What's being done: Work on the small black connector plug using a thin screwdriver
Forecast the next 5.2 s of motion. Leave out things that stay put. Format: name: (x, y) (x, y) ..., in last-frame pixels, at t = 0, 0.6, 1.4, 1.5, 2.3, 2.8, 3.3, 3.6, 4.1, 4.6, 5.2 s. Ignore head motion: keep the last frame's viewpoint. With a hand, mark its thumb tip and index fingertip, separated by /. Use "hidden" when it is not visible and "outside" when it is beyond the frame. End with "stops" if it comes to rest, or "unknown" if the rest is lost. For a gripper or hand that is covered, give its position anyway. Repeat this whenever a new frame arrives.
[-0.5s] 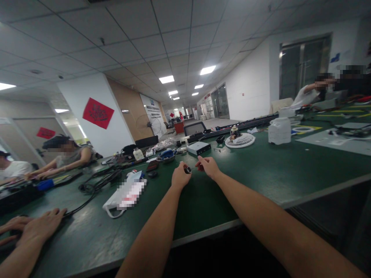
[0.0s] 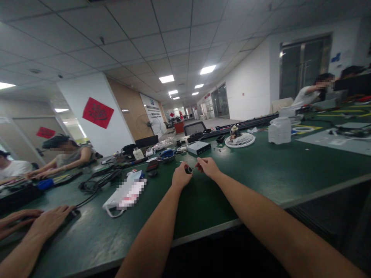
left hand: (192, 170)/(189, 167) (193, 170)/(190, 168) (193, 170)/(190, 168) (193, 170)/(191, 168) (193, 171)/(191, 168) (193, 171)/(191, 169) (194, 172)/(192, 168) (196, 172)/(194, 168) (199, 173)/(198, 169) (199, 173)/(198, 169) (196, 170)/(194, 167)

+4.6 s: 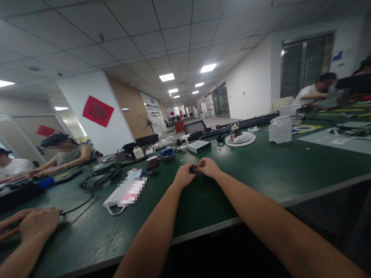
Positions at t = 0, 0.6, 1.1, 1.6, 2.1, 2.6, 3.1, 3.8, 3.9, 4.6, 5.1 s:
left hand: (199, 171)/(198, 168) (196, 169)/(194, 166) (192, 167)/(190, 165) (193, 168)/(190, 165) stops
right hand: (197, 164)/(198, 163) (196, 160)/(197, 160) (196, 157)/(196, 160) stops

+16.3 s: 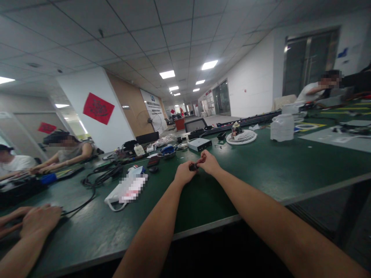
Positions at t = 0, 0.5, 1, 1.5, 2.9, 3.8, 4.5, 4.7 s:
right hand: (197, 158)/(197, 156) (197, 161)/(197, 160) (195, 163)/(195, 161) (194, 164)/(195, 163) (197, 163)/(198, 162) (195, 165)/(196, 164) stops

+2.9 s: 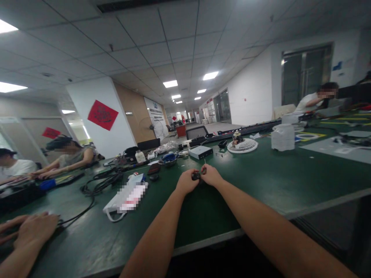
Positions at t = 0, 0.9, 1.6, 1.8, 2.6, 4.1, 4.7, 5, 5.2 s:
small black connector plug: (195, 176) (195, 179) (195, 179) (194, 178) (193, 175) (186, 174) stops
thin red-handled screwdriver: (205, 168) (202, 170) (201, 171) (201, 170) (200, 169) (202, 169) (197, 173) stops
left hand: (200, 177)/(199, 173) (199, 182)/(197, 178) (198, 182)/(196, 178) (198, 181)/(196, 178) (197, 177)/(195, 174) (190, 174)/(187, 172) stops

